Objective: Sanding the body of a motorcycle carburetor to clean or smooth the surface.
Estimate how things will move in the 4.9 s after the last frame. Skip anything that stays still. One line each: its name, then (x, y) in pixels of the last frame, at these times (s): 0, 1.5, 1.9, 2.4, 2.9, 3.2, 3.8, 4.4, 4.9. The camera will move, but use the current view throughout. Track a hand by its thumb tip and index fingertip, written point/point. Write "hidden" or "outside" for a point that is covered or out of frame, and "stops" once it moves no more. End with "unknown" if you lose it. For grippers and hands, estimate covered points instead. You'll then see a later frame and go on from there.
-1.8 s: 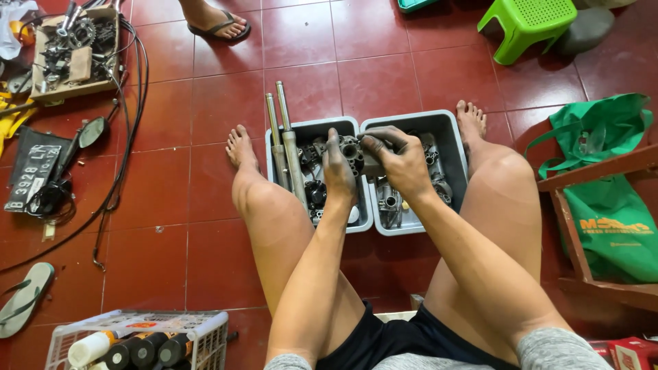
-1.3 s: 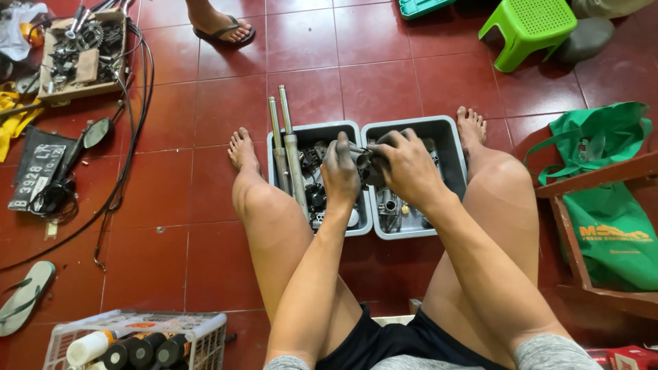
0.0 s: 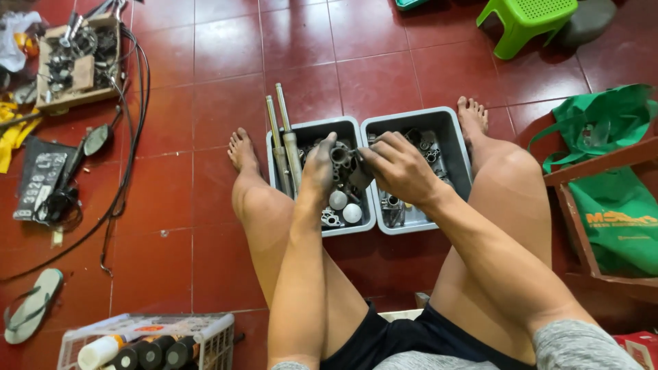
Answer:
grey metal carburetor body: (343, 161) (355, 155) (351, 157) (332, 154) (333, 150) (338, 148) (350, 148) (347, 154) (339, 154)
dark grey sandpaper piece: (361, 171) (399, 129) (370, 149) (352, 157) (361, 162) (364, 144) (365, 140) (360, 145) (349, 150)
left hand: (333, 135)/(349, 154) (330, 136)/(344, 143) (335, 136)/(349, 145) (309, 140)/(326, 141) (303, 140)/(318, 142) (317, 130)/(333, 134) (332, 124)/(348, 130) (327, 132)/(342, 142) (321, 141)/(337, 143)
right hand: (368, 156)/(360, 152) (381, 131)/(393, 126) (366, 149)/(357, 135) (357, 163)/(343, 154) (363, 168)/(351, 166) (360, 156)/(346, 147) (363, 138)/(349, 125) (358, 147)/(344, 132) (358, 164)/(333, 147)

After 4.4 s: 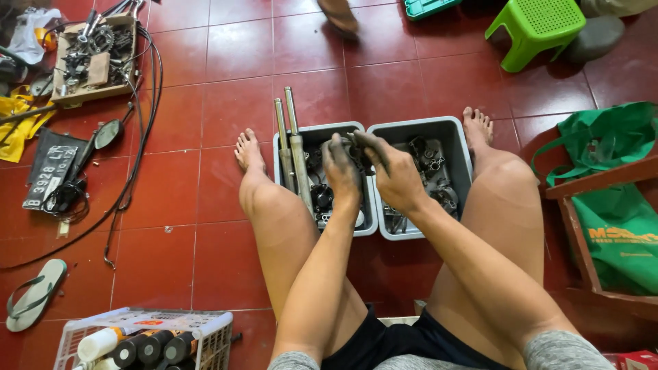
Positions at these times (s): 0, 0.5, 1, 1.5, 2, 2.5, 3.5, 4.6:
grey metal carburetor body: (355, 156) (347, 156) (370, 149) (375, 152) (369, 149) (353, 145) (363, 142) (360, 144)
dark grey sandpaper piece: (368, 147) (357, 152) (456, 106) (407, 180) (389, 173) (377, 170) (429, 126) (421, 126)
left hand: (336, 134)/(350, 144) (330, 142)/(345, 145) (338, 132)/(361, 127) (351, 137)/(376, 135) (356, 132)/(369, 135) (333, 124)/(349, 127) (324, 115)/(351, 113) (327, 123)/(351, 131)
right hand: (366, 149)/(353, 133) (365, 166)/(341, 148) (445, 114)/(455, 92) (400, 180)/(390, 152) (384, 166)/(375, 138) (366, 162)/(355, 146) (433, 130)/(427, 118) (399, 117)/(398, 107)

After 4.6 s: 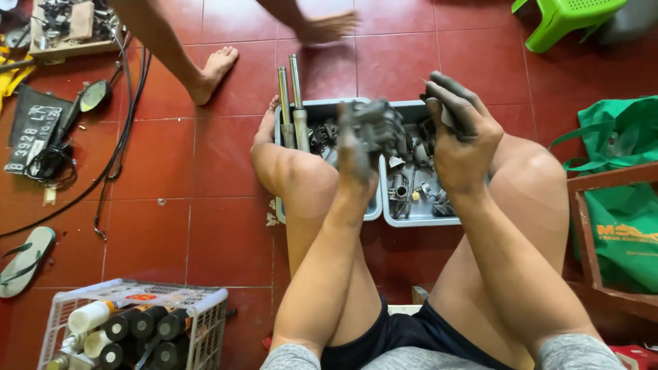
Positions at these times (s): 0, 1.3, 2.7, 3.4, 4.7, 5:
grey metal carburetor body: (376, 128) (348, 110) (380, 99) (390, 126) (363, 121) (363, 116)
dark grey sandpaper piece: (450, 111) (451, 110) (466, 106) (460, 109) (385, 152) (386, 139)
left hand: (339, 101)/(367, 112) (305, 91)/(324, 72) (350, 95)/(378, 95) (360, 97)/(388, 107) (345, 106)/(364, 108) (344, 104)/(364, 103)
right hand: (425, 99)/(426, 87) (482, 83)/(462, 81) (469, 85)/(457, 82) (441, 103)/(440, 85) (377, 158)/(362, 133) (371, 164)/(360, 133)

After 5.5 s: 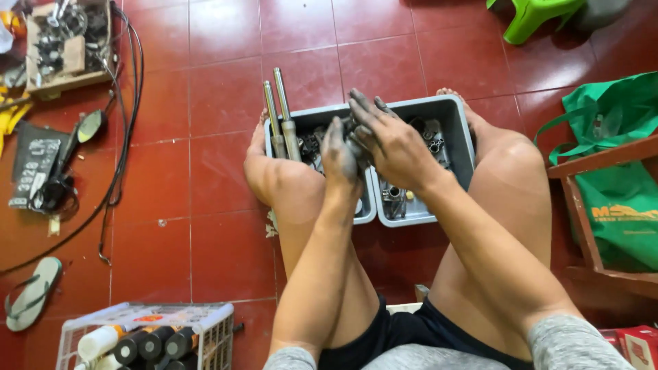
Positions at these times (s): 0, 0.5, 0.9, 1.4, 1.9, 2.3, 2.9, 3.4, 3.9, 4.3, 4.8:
grey metal carburetor body: (353, 138) (343, 125) (352, 124) (370, 98) (344, 90) (367, 123) (359, 117) (357, 119) (345, 110) (350, 112) (373, 121)
dark grey sandpaper piece: (363, 139) (351, 149) (445, 101) (423, 27) (342, 84) (369, 89) (365, 100) (359, 98) (352, 104) (357, 102) (377, 96)
left hand: (342, 116)/(360, 114) (331, 109)/(344, 113) (343, 106)/(345, 114) (346, 83)/(363, 82) (331, 79)/(338, 76) (356, 103)/(361, 96) (351, 96)/(367, 100) (354, 124)/(341, 97) (334, 90)/(346, 90) (337, 88)/(348, 94) (363, 100)/(371, 108)
right hand: (356, 132)/(348, 103) (348, 171)/(331, 153) (465, 81)/(453, 88) (432, 33)/(449, 21) (359, 140)/(350, 91) (365, 110)/(357, 90) (363, 135)/(365, 74) (351, 141)/(351, 77) (342, 145)/(347, 84) (346, 132)/(352, 79) (366, 103)/(372, 54)

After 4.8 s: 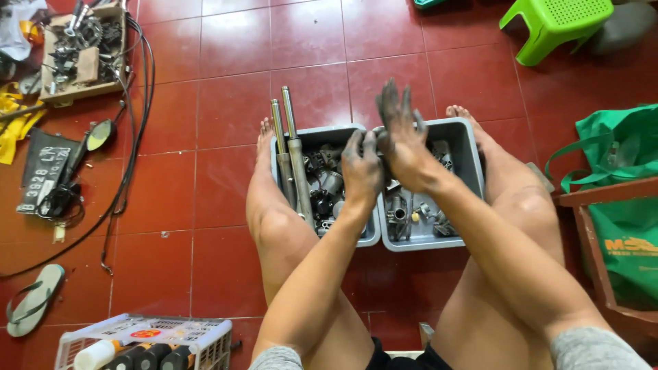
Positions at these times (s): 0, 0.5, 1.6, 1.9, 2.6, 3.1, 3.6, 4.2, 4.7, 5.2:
grey metal carburetor body: (379, 152) (361, 144) (384, 147) (370, 146) (406, 151) (410, 151) (383, 139) (353, 130) (373, 144) (378, 149)
dark grey sandpaper piece: (385, 128) (365, 132) (388, 120) (374, 115) (423, 119) (446, 110) (396, 127) (365, 123) (387, 131) (393, 124)
left hand: (370, 131)/(378, 138) (357, 121)/(369, 129) (378, 124)/(381, 123) (355, 123)/(374, 135) (407, 130)/(403, 144) (388, 123)/(418, 142) (370, 117)/(377, 121) (333, 116)/(351, 118) (365, 122)/(367, 126) (375, 128)/(374, 131)
right hand: (372, 135)/(380, 86) (353, 159)/(359, 105) (391, 93)/(373, 129) (376, 105)/(359, 120) (440, 65)/(398, 97) (470, 60)/(427, 84) (408, 120)/(407, 105) (370, 131)/(353, 97) (396, 94)/(377, 77) (395, 114)/(390, 85)

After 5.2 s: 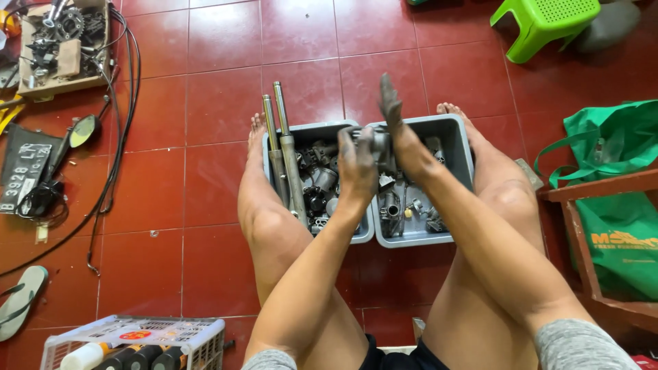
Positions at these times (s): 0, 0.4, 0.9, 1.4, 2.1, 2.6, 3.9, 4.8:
grey metal carburetor body: (374, 147) (372, 141) (356, 129) (376, 143) (377, 144) (361, 131) (342, 128) (334, 123)
dark grey sandpaper piece: (390, 121) (390, 127) (373, 125) (386, 114) (390, 114) (374, 130) (353, 132) (348, 141)
left hand: (371, 126)/(370, 129) (359, 124)/(365, 127) (347, 120)/(353, 122) (365, 126)/(369, 130) (366, 125)/(371, 131) (348, 112)/(355, 121) (320, 108)/(339, 117) (313, 109)/(333, 113)
right hand: (391, 111)/(386, 82) (409, 98)/(392, 70) (398, 94)/(383, 79) (403, 89)/(386, 72) (382, 91)/(365, 89) (376, 110)/(365, 95) (353, 143)/(350, 105) (352, 142)/(349, 117)

